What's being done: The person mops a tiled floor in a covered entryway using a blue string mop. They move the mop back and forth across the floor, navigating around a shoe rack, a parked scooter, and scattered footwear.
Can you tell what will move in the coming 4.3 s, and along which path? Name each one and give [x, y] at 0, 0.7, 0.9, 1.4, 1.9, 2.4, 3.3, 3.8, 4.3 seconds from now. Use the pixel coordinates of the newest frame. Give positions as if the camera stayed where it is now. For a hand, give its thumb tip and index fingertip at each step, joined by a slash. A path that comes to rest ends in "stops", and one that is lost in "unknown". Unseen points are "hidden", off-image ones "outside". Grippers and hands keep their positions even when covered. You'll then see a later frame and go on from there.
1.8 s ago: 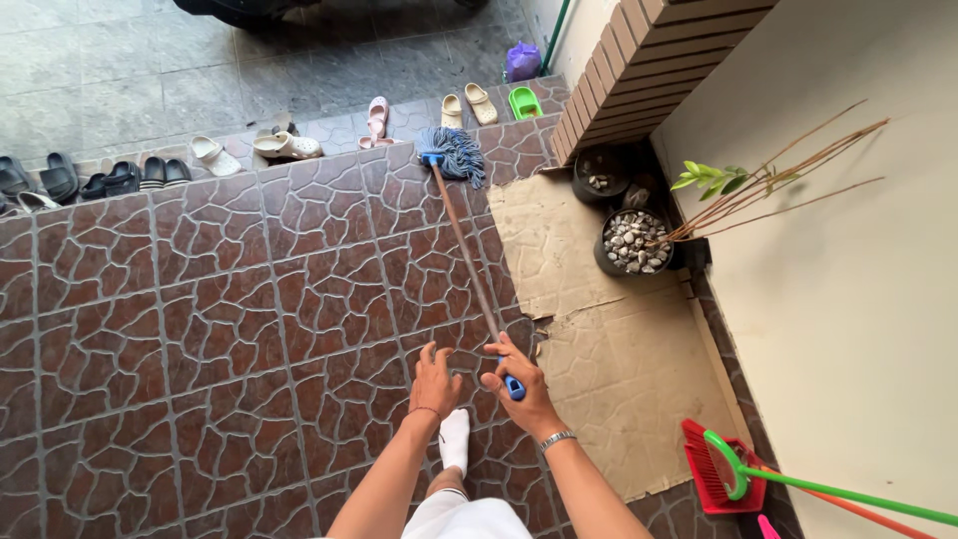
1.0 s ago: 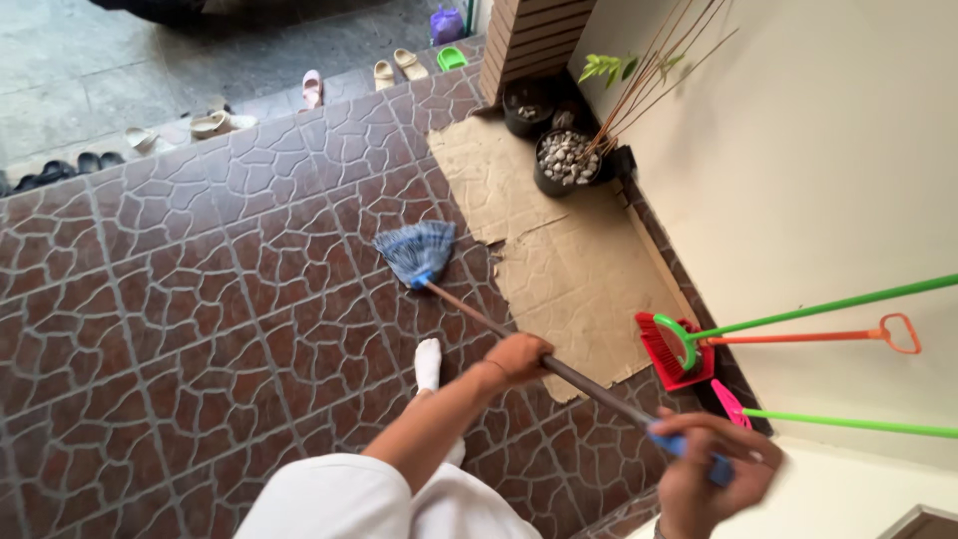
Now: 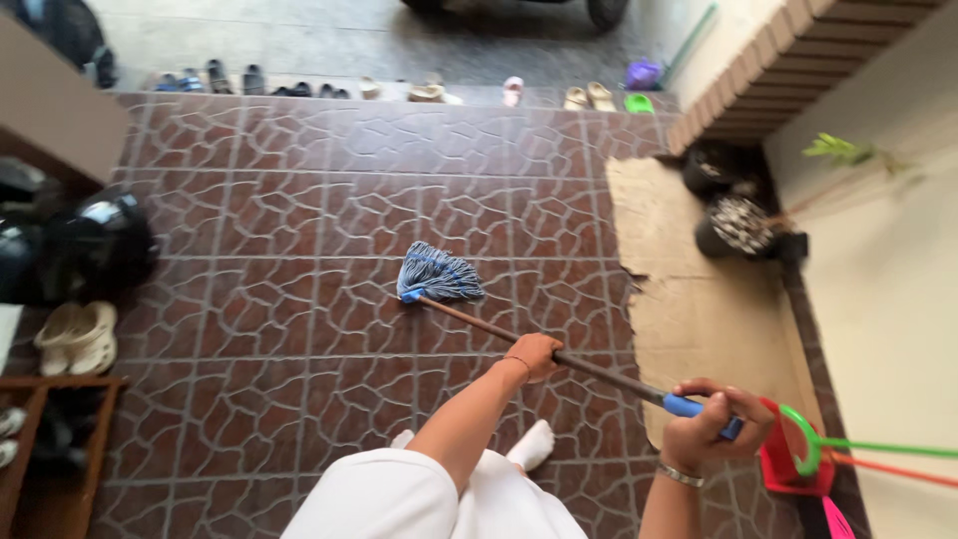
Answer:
blue string mop with long handle: [486, 326] [251, 289] [211, 259] [101, 199] [71, 208] [44, 273] [9, 145] outside [9, 53]
left hand: [563, 367]/[555, 361] [318, 362]/[295, 339] [294, 375]/[277, 360] [228, 383]/[217, 375] [184, 380]/[175, 372] [153, 393]/[149, 380] [80, 302]/[81, 295] [105, 207]/[107, 197] [89, 135]/[92, 114]
right hand: [724, 394]/[733, 389] [349, 324]/[337, 325] [313, 293]/[292, 292] [183, 225]/[174, 225] [154, 264]/[138, 260] [120, 333]/[107, 333] [65, 204]/[53, 198] [73, 150]/[68, 148] outside

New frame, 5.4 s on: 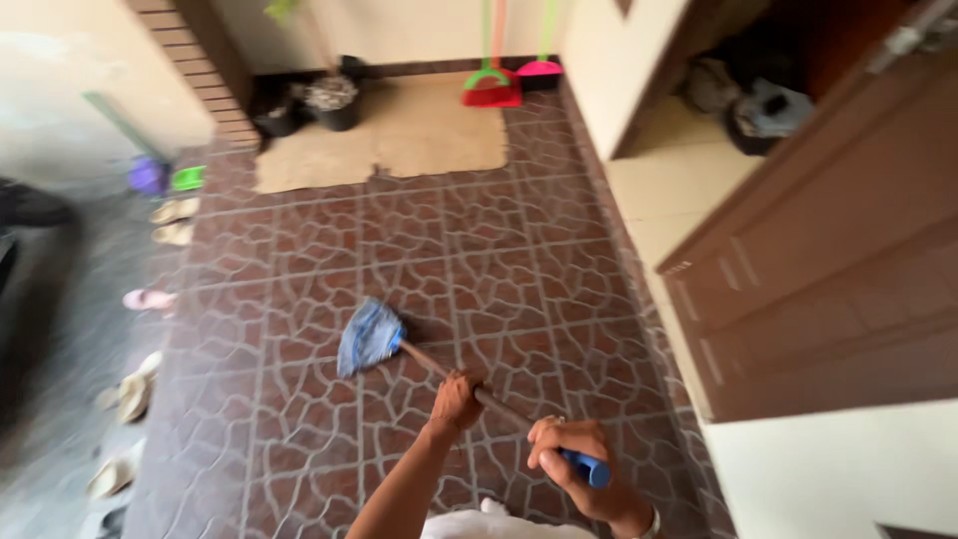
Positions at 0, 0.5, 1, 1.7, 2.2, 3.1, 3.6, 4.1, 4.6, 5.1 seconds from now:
blue string mop with long handle: [434, 367] [535, 293] [544, 134] outside outside outside outside outside [516, 24] [568, 176]
left hand: [485, 389]/[483, 390] [542, 355]/[545, 325] [515, 255]/[509, 218] [506, 135]/[506, 127] [495, 65]/[500, 59] [555, 20]/[562, 19] [541, 15]/[548, 15] [472, 12]/[477, 18] [484, 62]/[488, 66] [540, 127]/[559, 139]
right hand: [544, 453]/[544, 462] [557, 399]/[560, 417] [543, 196]/[543, 207] [592, 18]/[595, 33] outside outside outside outside outside [542, 145]/[537, 141]

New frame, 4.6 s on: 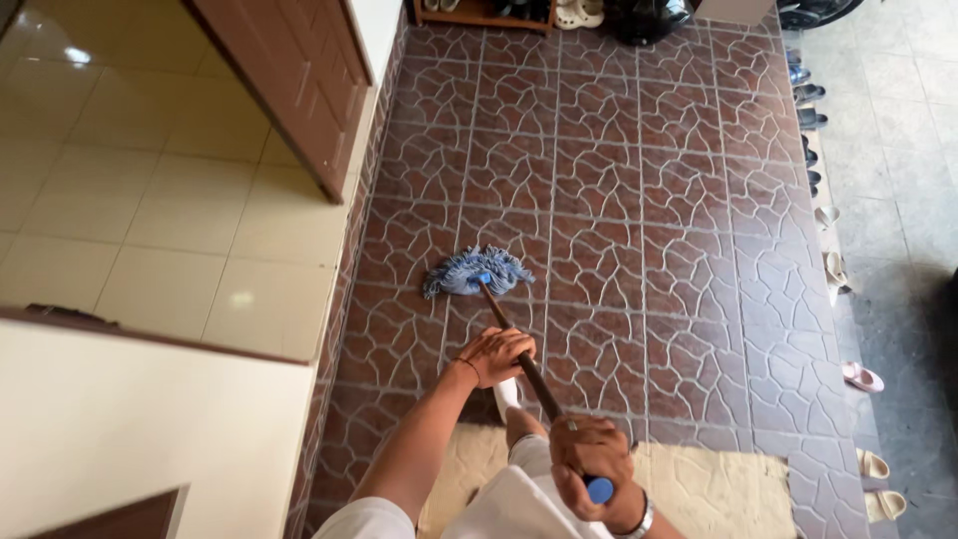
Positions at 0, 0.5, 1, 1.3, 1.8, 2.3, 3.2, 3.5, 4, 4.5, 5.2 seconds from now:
blue string mop with long handle: [500, 316] [502, 87] [493, 90] [458, 146] [448, 144] [510, 14] outside outside outside outside outside
left hand: [528, 366]/[523, 357] [451, 297]/[435, 266] [416, 302]/[399, 283] [402, 283]/[392, 265] [414, 244]/[414, 228] [430, 166]/[429, 156] [502, 10]/[504, 9] outside outside outside outside
right hand: [555, 466]/[581, 476] [509, 153]/[513, 158] [495, 190]/[506, 188] [459, 238]/[471, 244] [443, 198]/[455, 211] [490, 85]/[496, 87] outside outside outside outside outside

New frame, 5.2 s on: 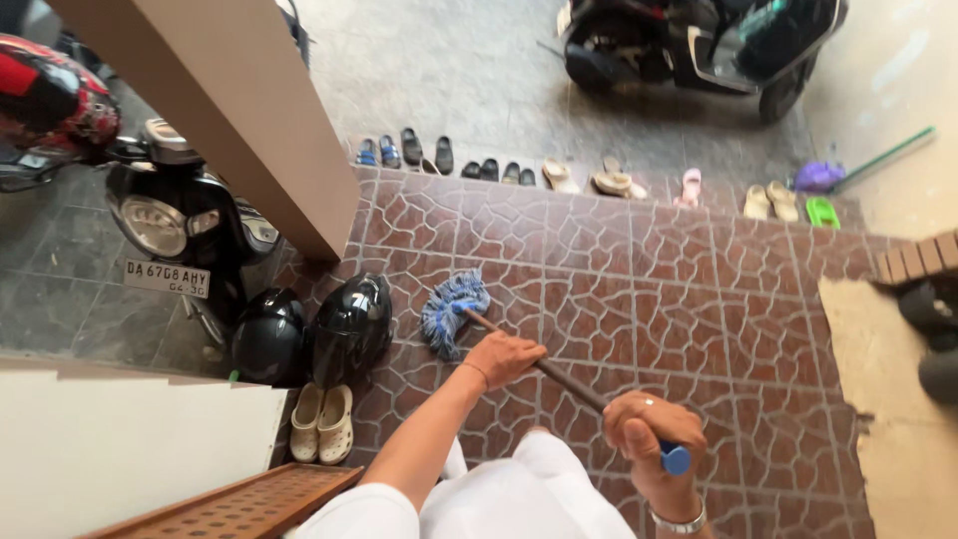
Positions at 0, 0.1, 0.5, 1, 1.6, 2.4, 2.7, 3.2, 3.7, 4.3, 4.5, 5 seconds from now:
blue string mop with long handle: [494, 329] [480, 312] [430, 234] [391, 148] [376, 84] [553, 270] [638, 446] outside outside outside outside outside
left hand: [538, 371]/[537, 358] [528, 357]/[528, 343] [478, 289]/[481, 275] [420, 212]/[425, 202] [397, 159]/[389, 155] [522, 346]/[532, 351] [556, 490]/[565, 491] outside [721, 502]/[750, 511] outside outside outside
right hand: [636, 423]/[628, 447] [625, 387]/[613, 412] [542, 260]/[540, 296] [449, 149]/[454, 179] [397, 89]/[410, 111] [548, 342]/[522, 373] outside [602, 507]/[582, 534] outside outside outside outside

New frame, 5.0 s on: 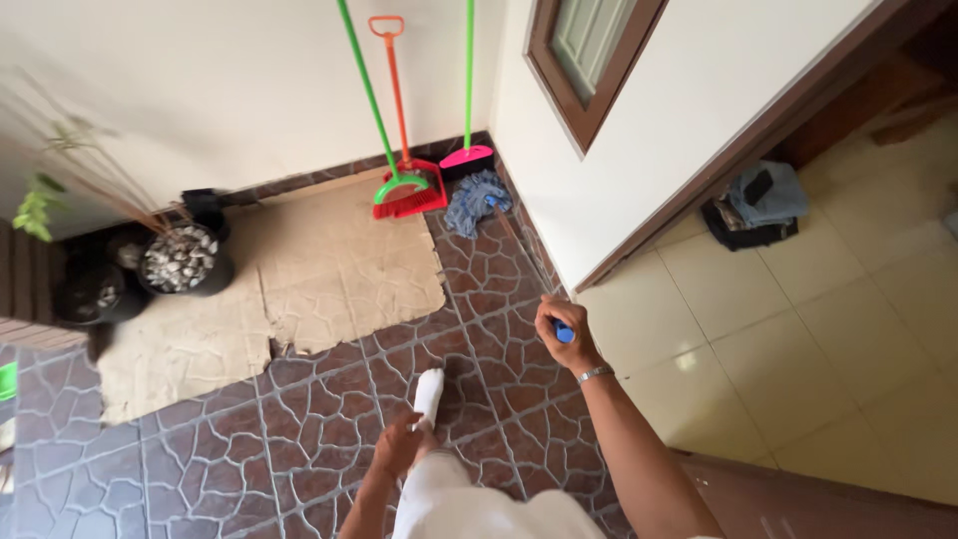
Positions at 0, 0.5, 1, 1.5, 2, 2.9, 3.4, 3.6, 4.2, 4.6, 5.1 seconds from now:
blue string mop with long handle: [521, 247] [492, 163] [525, 236] [532, 292] [459, 411] outside outside outside outside outside outside
left hand: [425, 426]/[425, 410] [466, 254]/[468, 225] [539, 286]/[548, 281] [585, 320]/[580, 315] [550, 409]/[541, 397] outside outside outside outside outside outside
right hand: [538, 313]/[546, 321] [495, 208]/[510, 229] [543, 158]/[539, 183] [746, 229]/[749, 235] [721, 381]/[720, 369] outside outside outside outside outside outside

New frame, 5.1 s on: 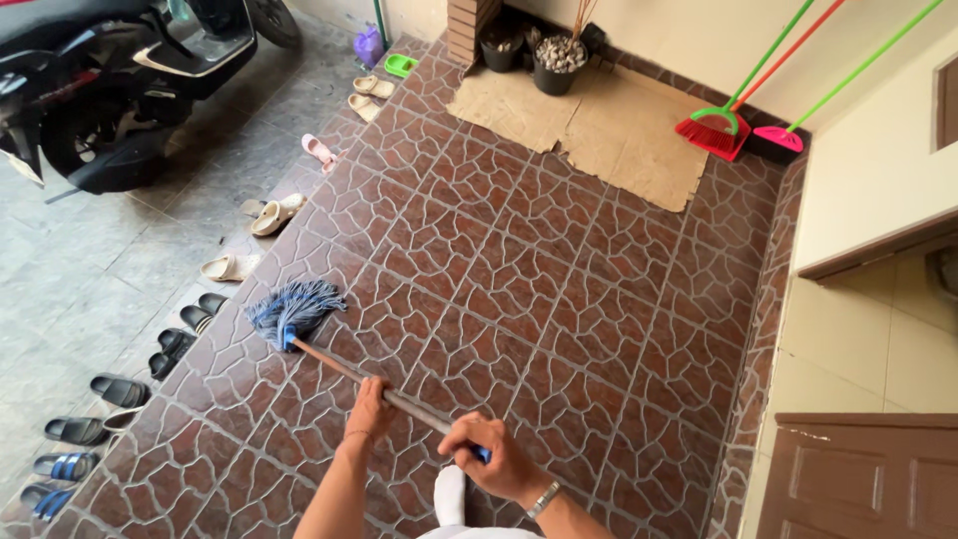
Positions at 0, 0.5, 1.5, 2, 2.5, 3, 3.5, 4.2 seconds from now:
blue string mop with long handle: [344, 370] [523, 483] [449, 380] [395, 322] [366, 244] [376, 202] [446, 216] [427, 238]
left hand: [397, 400]/[390, 383] [584, 499]/[559, 501] [501, 420]/[496, 416] [401, 410]/[398, 390] [386, 435]/[379, 425] [408, 331]/[396, 323] [506, 249]/[500, 222] [487, 264]/[483, 258]
right hand: [456, 446]/[446, 449] outside [633, 538]/outside [457, 380]/[465, 388] [409, 258]/[415, 266] [452, 237]/[454, 242] [592, 197]/[597, 207] [595, 172]/[603, 189]

